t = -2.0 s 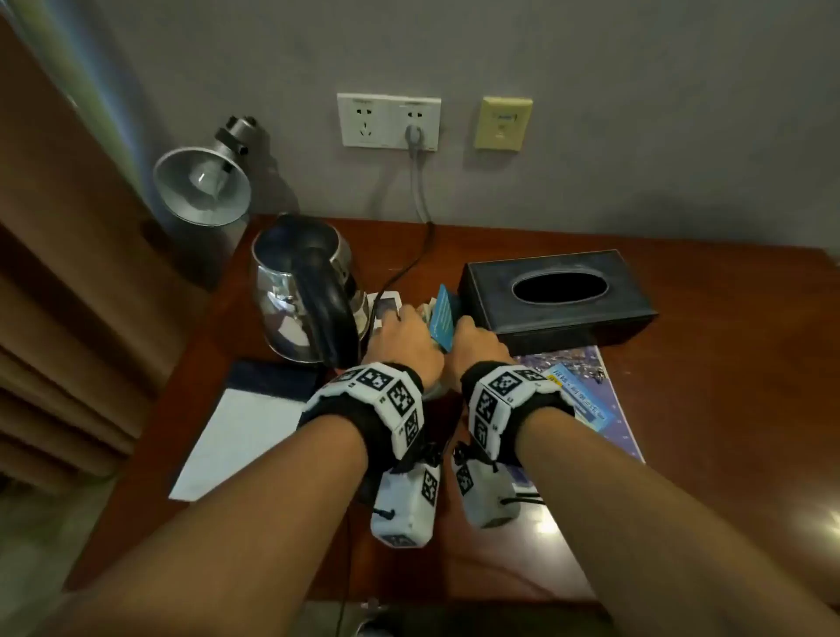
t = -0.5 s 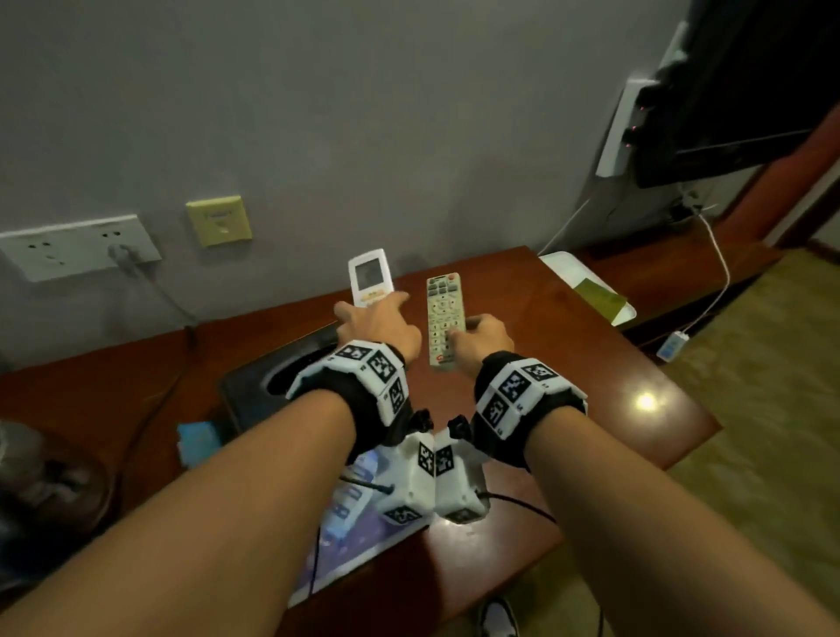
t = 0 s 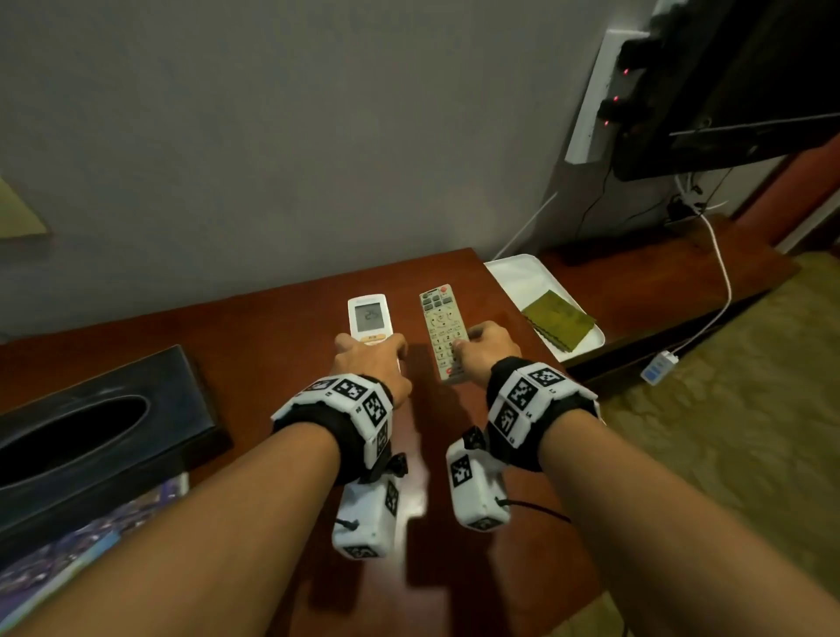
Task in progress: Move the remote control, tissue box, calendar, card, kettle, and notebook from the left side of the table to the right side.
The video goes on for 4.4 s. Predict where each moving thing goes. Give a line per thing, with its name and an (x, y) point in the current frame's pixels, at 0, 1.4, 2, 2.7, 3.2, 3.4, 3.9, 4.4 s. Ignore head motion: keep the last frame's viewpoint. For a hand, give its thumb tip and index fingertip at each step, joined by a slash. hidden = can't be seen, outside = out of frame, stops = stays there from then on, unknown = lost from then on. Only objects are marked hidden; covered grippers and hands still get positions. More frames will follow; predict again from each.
white remote with screen: (371, 328) (399, 345) stops
black tissue box: (92, 440) (150, 411) (216, 371) (375, 329) (543, 373) (552, 400) (557, 379) (557, 379)
blue sign in clear stand: outside outside (81, 622) (191, 465) (439, 448) (482, 466) (485, 483) (485, 483)
purple calendar: (79, 558) (79, 558) (79, 558) (79, 558) (79, 558) (79, 558) (79, 558) (65, 588)
left hand: (404, 381)/(401, 356) outside outside/(5, 594) (170, 480)/(174, 459) (420, 423)/(414, 377) (449, 436)/(427, 400) (342, 421)/(332, 399) (10, 568)/outside
right hand: (452, 340)/(458, 336) (15, 511)/(31, 456) (94, 459)/(104, 408) (281, 370)/(315, 350) (511, 392)/(541, 383) (534, 415)/(562, 409) (434, 360)/(455, 338) (145, 479)/(182, 453)

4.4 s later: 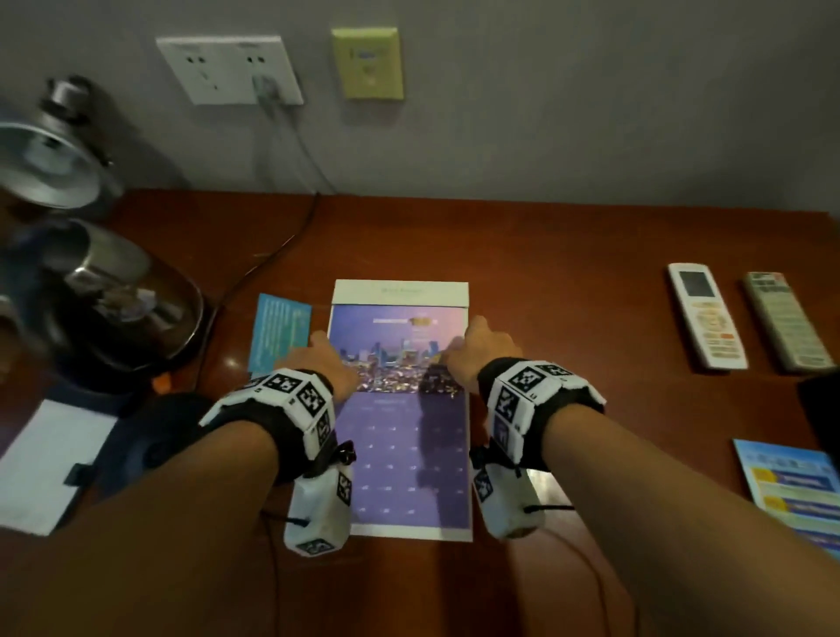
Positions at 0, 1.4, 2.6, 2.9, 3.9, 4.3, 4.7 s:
purple calendar: (400, 407) (673, 423) (767, 476) stops
teal folded card: (280, 335) (280, 335) (280, 335) (281, 325) (548, 319) (693, 362) (678, 358)
black pen: hidden hidden (298, 427) (298, 427) (685, 439) (801, 493) (765, 473)
left hand: (349, 371)/(319, 348) (590, 350)/(583, 294) (300, 353)/(271, 314) (241, 326)/(213, 324) (539, 294)/(536, 293) (705, 349)/(692, 326) (679, 341)/(656, 305)
right hand: (449, 347)/(471, 336) (718, 361)/(741, 360) (367, 341)/(396, 295) (262, 339)/(293, 298) (692, 370)/(689, 358) (819, 406)/(814, 399) (777, 386)/(778, 376)

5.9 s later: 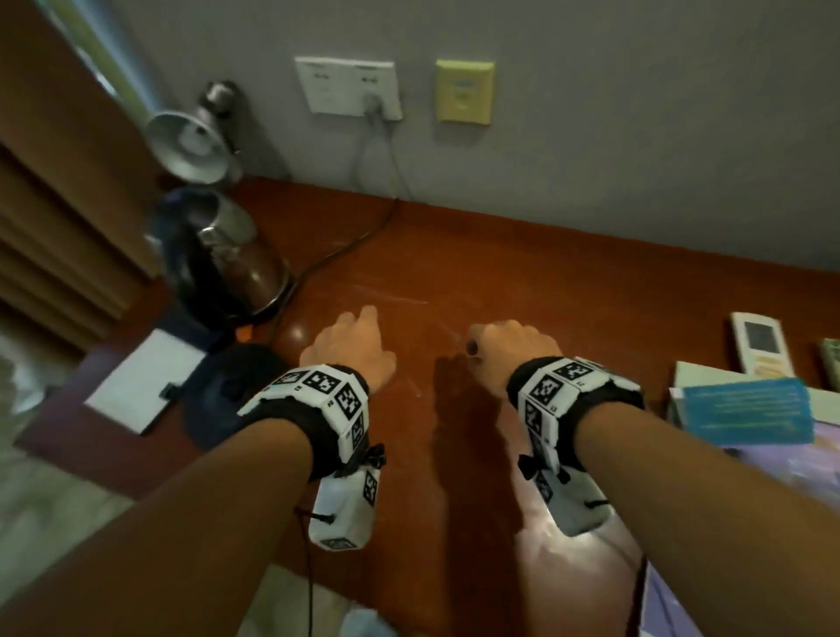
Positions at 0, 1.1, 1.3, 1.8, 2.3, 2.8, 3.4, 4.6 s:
steel electric kettle: (218, 260) (219, 248) (262, 228) (584, 222) (728, 272) (713, 283) (704, 285) (704, 285)
round black kettle base: (232, 391) (271, 379) (346, 352) (623, 407) (767, 455) (768, 438) (736, 416) (736, 416)
white notepad in dark holder: (152, 373) (152, 373) (152, 373) (152, 373) (152, 373) (152, 373) (152, 373) (190, 358)
left hand: (389, 349)/(373, 320) (224, 281)/(182, 209) (284, 231)/(267, 168) (610, 246)/(629, 163) (762, 305)/(799, 222) (735, 273)/(713, 209) (364, 247)/(342, 209) (182, 337)/(152, 334)
right hand: (471, 355)/(468, 350) (260, 384)/(250, 365) (352, 352)/(335, 333) (645, 405)/(624, 379) (782, 457)/(779, 418) (691, 399)/(699, 374) (438, 380)/(450, 383) (212, 369)/(215, 362)

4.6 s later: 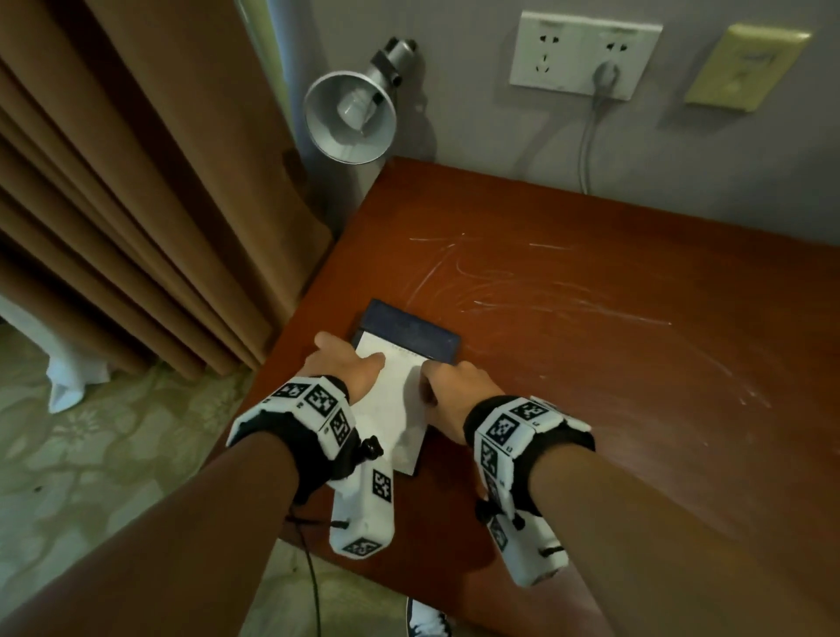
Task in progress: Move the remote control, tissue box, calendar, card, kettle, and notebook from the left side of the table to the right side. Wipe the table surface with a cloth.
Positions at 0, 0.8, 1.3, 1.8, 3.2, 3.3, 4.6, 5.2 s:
white notepad in dark holder: (394, 385) outside outside outside stops
left hand: (375, 357)/(328, 350) outside outside outside outside outside outside outside
right hand: (432, 402)/(428, 391) outside outside outside outside outside outside outside

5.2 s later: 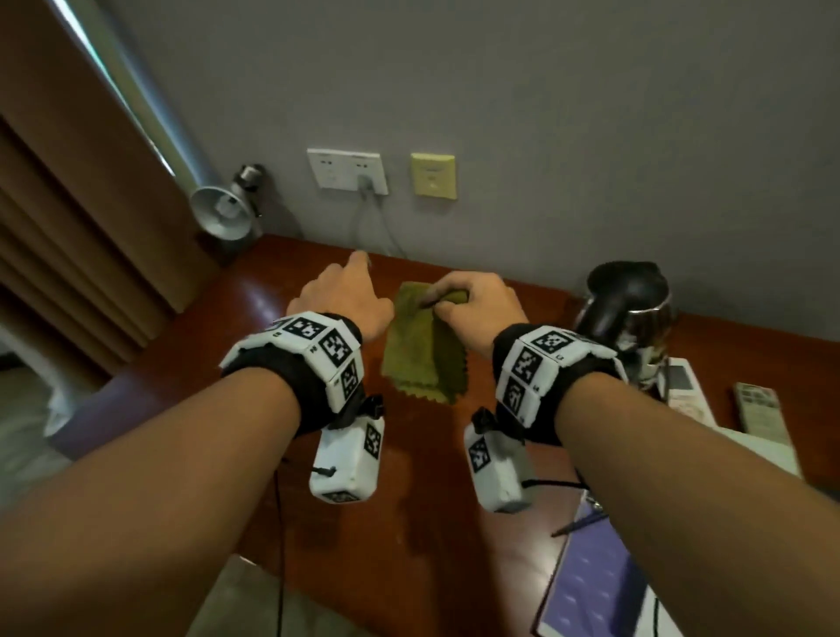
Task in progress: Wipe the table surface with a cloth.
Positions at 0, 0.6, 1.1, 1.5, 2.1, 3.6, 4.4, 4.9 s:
olive green cloth: (425, 344) (373, 387) (385, 382) (390, 382) (380, 389) (384, 375) (390, 348) (381, 398)
left hand: (383, 299)/(365, 265) (328, 301)/(319, 285) (321, 376)/(319, 347) (314, 397)/(321, 357) (316, 399)/(323, 358) (314, 401)/(326, 364) (321, 388)/(333, 340) (320, 386)/(330, 338)
right hand: (440, 309)/(420, 313) (377, 354)/(376, 342) (358, 395)/(373, 369) (375, 386)/(374, 369) (359, 404)/(368, 371) (358, 380)/(382, 345) (361, 354)/(382, 323) (349, 407)/(370, 368)

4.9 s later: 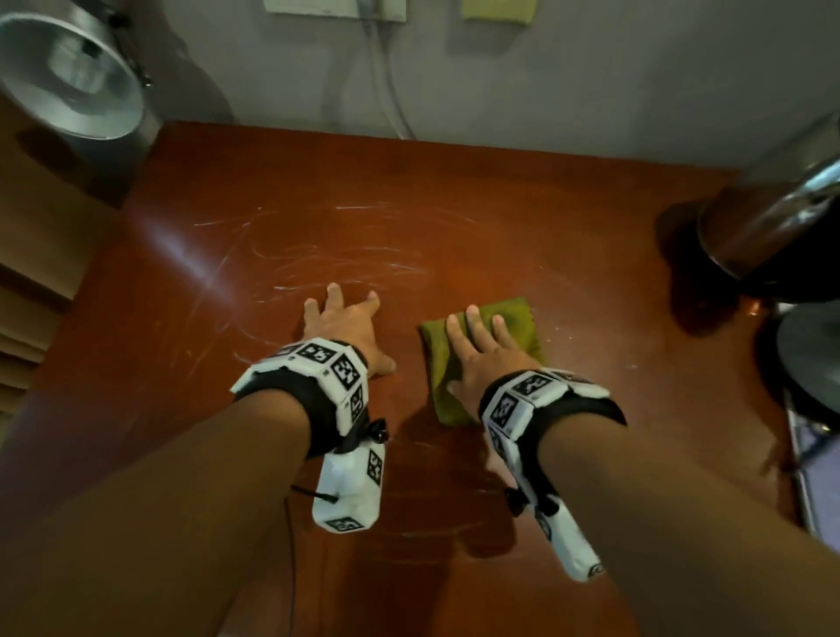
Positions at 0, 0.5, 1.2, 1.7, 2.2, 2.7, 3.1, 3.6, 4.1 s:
olive green cloth: (480, 357) (462, 280) (430, 311) (388, 233) (390, 271) (374, 209) (458, 287) (466, 212) (522, 332)
left hand: (395, 364)/(372, 288) (389, 367)/(376, 293) (360, 323)/(335, 257) (314, 315)/(293, 238) (319, 313)/(293, 236) (312, 319)/(299, 238) (386, 297)/(367, 226) (394, 305)/(396, 232) (454, 313)/(442, 251)
right hand: (446, 383)/(448, 319) (427, 300)/(437, 247) (398, 345)/(389, 283) (353, 252)/(357, 211) (353, 293)/(358, 248) (336, 225)/(345, 188) (422, 302)/(429, 256) (430, 222)/(439, 190) (486, 341)/(493, 294)

